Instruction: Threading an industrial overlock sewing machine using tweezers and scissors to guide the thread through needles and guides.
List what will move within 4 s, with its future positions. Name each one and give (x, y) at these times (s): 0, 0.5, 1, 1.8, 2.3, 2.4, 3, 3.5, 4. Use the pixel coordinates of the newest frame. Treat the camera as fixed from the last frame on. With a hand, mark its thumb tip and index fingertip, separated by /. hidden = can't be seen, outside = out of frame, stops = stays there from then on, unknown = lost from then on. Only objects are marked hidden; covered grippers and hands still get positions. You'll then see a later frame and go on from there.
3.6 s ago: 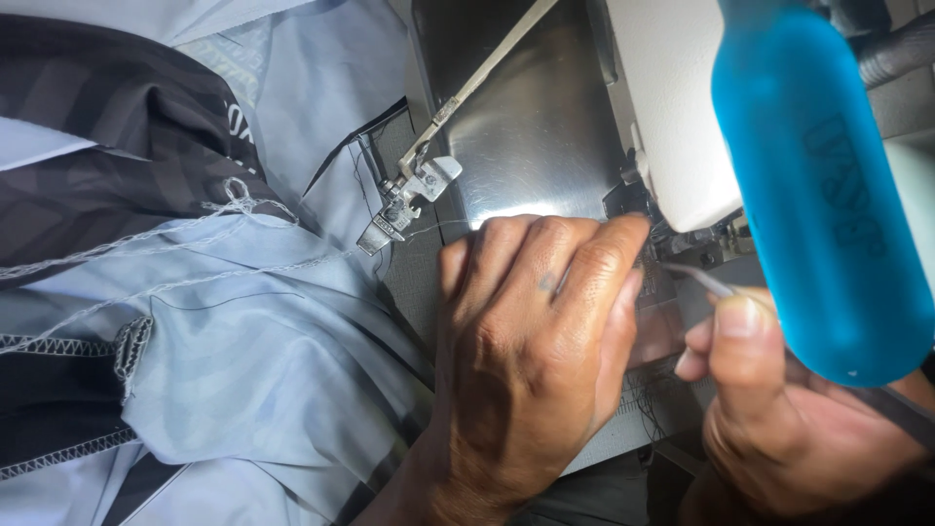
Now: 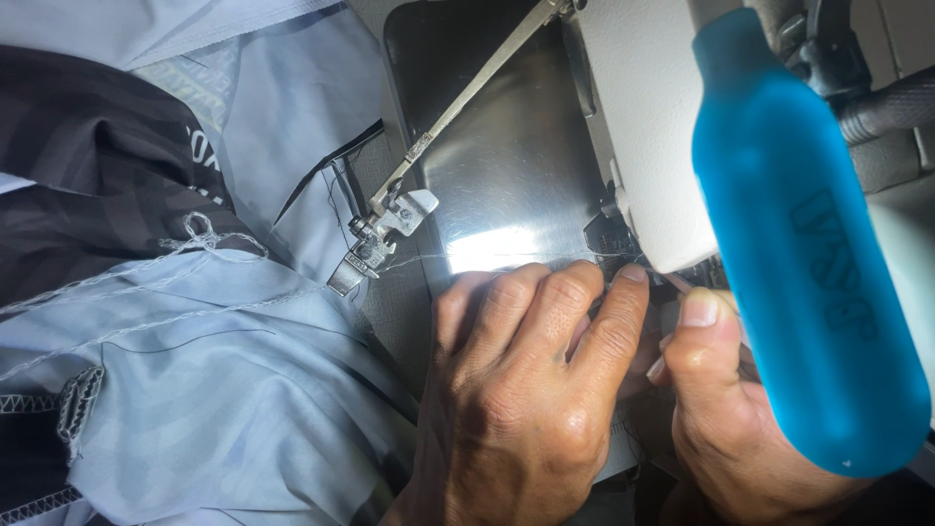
curved metal tweezers: hidden (796, 407) (798, 440) (719, 295) (806, 348) (803, 340) (786, 343) stops
left hand: (630, 318)/(636, 273) (668, 350)/(639, 304) (626, 336)/(622, 362) (622, 332)/(614, 292) (579, 312)/(590, 306) (583, 317)/(589, 307) (593, 326)/(593, 300) stops

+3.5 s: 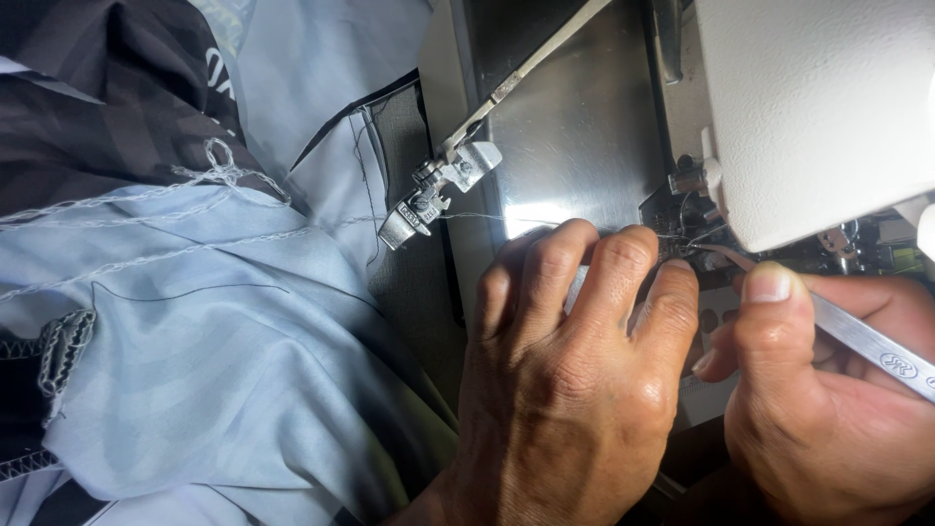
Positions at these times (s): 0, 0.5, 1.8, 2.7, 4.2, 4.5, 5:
curved metal tweezers: (850, 330) (850, 330) (792, 357) (748, 333) (748, 333) (748, 333) (808, 388)
black tailor scissors: hidden hidden (883, 313) (725, 331) (833, 295) (830, 274) (830, 274)
left hand: (676, 301)/(668, 280) (673, 300)/(668, 279) (813, 498)/(799, 501) (865, 524)/(862, 513) outside outside outside
right hand: (760, 263)/(709, 359) (762, 267)/(709, 366) (747, 355)/(732, 397) (722, 382)/(706, 384) (827, 358)/(850, 329) (815, 347)/(829, 322) (788, 441)/(791, 419)

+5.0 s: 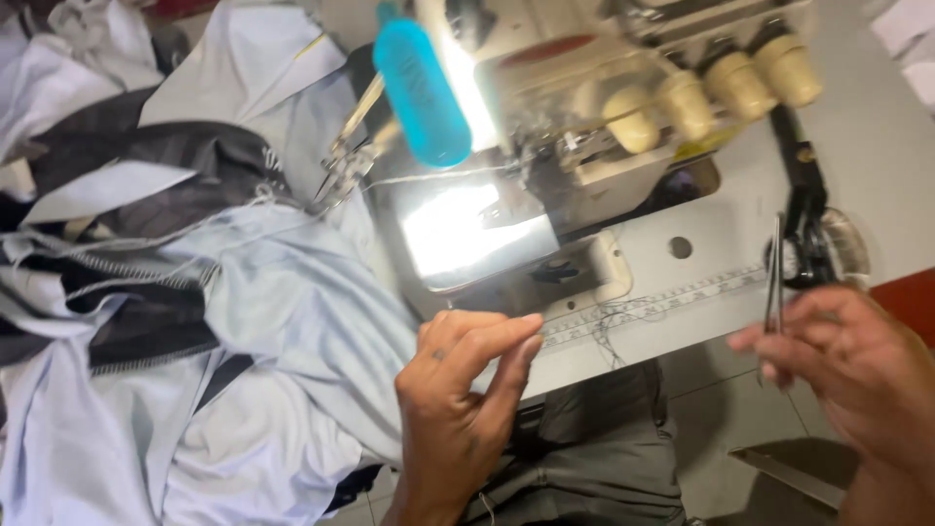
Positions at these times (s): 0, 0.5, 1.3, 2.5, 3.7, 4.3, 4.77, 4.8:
curved metal tweezers: (774, 285) (787, 443) (712, 401) (677, 211) (588, 159) (572, 197) stops
thin dark sewing thread: hidden (531, 277) (524, 276) hidden (508, 167) (467, 187) stops
left hand: (534, 339)/(537, 327) (527, 340)/(534, 326) (525, 334)/(545, 317) (467, 232)/(493, 188) (442, 212)/(435, 196) (436, 209)/(440, 208) (445, 207)/(430, 227) (447, 207)/(430, 227)
right hand: (759, 339)/(769, 321) (722, 482)/(715, 438) (596, 383)/(602, 347) (561, 178)/(567, 195) (539, 134)/(543, 163) (516, 190)/(518, 236) (515, 190)/(525, 220) (517, 190)/(525, 221)

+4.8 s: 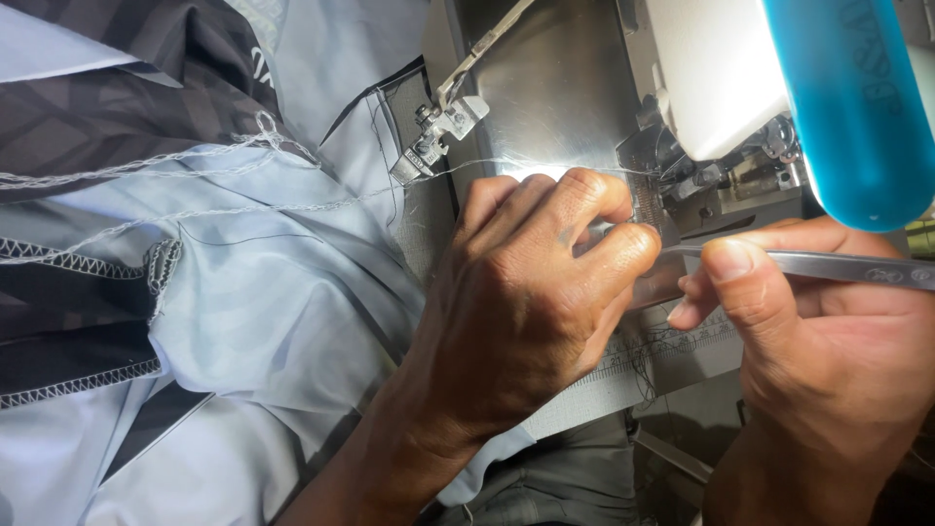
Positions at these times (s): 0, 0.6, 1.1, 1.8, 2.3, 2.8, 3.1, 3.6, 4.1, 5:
curved metal tweezers: (825, 266) (817, 243) (809, 231) (807, 224) (806, 223) (806, 222) (806, 222) (800, 225) (796, 223) (793, 216)
thin dark sewing thread: (656, 216) (659, 199) (657, 185) (656, 184) stops
left hand: (631, 242)/(615, 272) (598, 235)/(624, 222) (593, 222)/(605, 243) (605, 225)/(599, 249) (609, 231)/(599, 253) (604, 230)/(599, 252) (595, 228)/(597, 256) (607, 231)/(601, 255) (596, 231)/(597, 256) (605, 231)/(593, 258)
right hand: (717, 232)/(704, 272) (726, 183)/(709, 226) (729, 166)/(697, 218) (733, 162)/(707, 211) (732, 164)/(710, 208) (733, 163)/(712, 207) (735, 164)/(713, 204) (727, 159)/(705, 197) (728, 161)/(718, 198) (735, 165)/(735, 196)

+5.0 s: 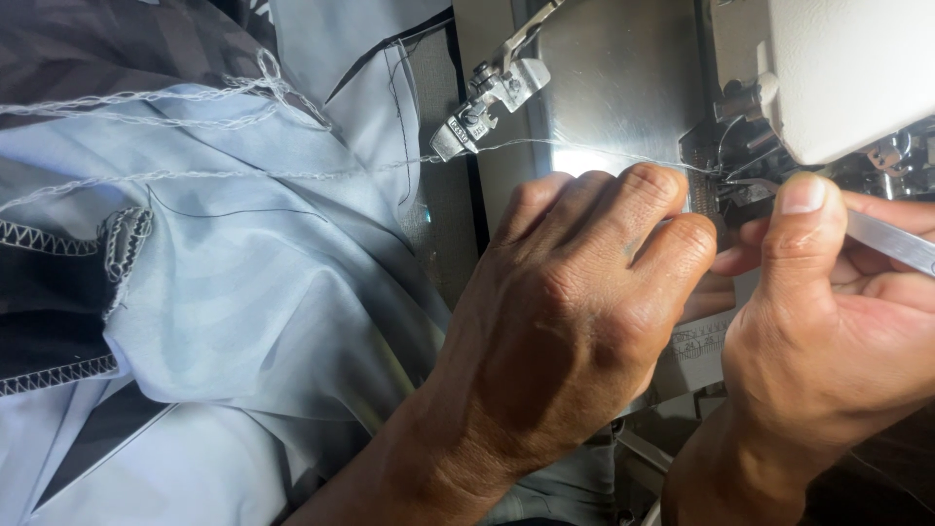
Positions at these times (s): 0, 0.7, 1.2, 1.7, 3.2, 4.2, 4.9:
left hand: (699, 242)/(677, 273) (713, 245)/(672, 270) (697, 246)/(678, 272) (683, 252)/(674, 273) (682, 253)/(667, 278) (678, 247)/(665, 277) (686, 254)/(667, 277)
right hand: (819, 174)/(808, 209) (831, 181)/(823, 207) (827, 178)/(810, 207) (819, 181)/(811, 209) (816, 184)/(801, 208) (816, 179)/(785, 213) (812, 178)/(792, 203)

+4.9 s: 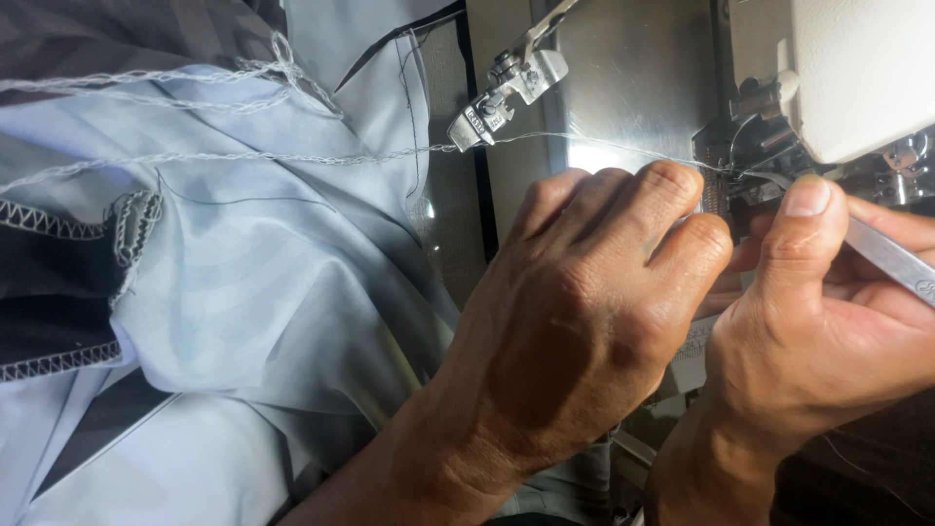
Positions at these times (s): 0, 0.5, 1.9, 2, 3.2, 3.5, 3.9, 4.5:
curved metal tweezers: (881, 250) (891, 280) outside outside (647, 21) outside (543, 1) (418, 68)
thin dark sewing thread: (735, 175) hidden hidden hidden hidden hidden (750, 46) (631, 91)
left hand: (707, 250)/(686, 273) (714, 116)/(710, 159) (795, 93)/(733, 149) (779, 99)/(721, 151) (843, 177)/(737, 179) (775, 58)/(733, 111) outside (416, 73)/(418, 52)
right hand: (828, 178)/(805, 203) (833, 206)/(797, 222) (732, 319)/(726, 303) (724, 316)/(720, 302) (718, 309)/(714, 294) (722, 307)/(717, 293) (722, 306)/(718, 291) (724, 316)/(720, 300)

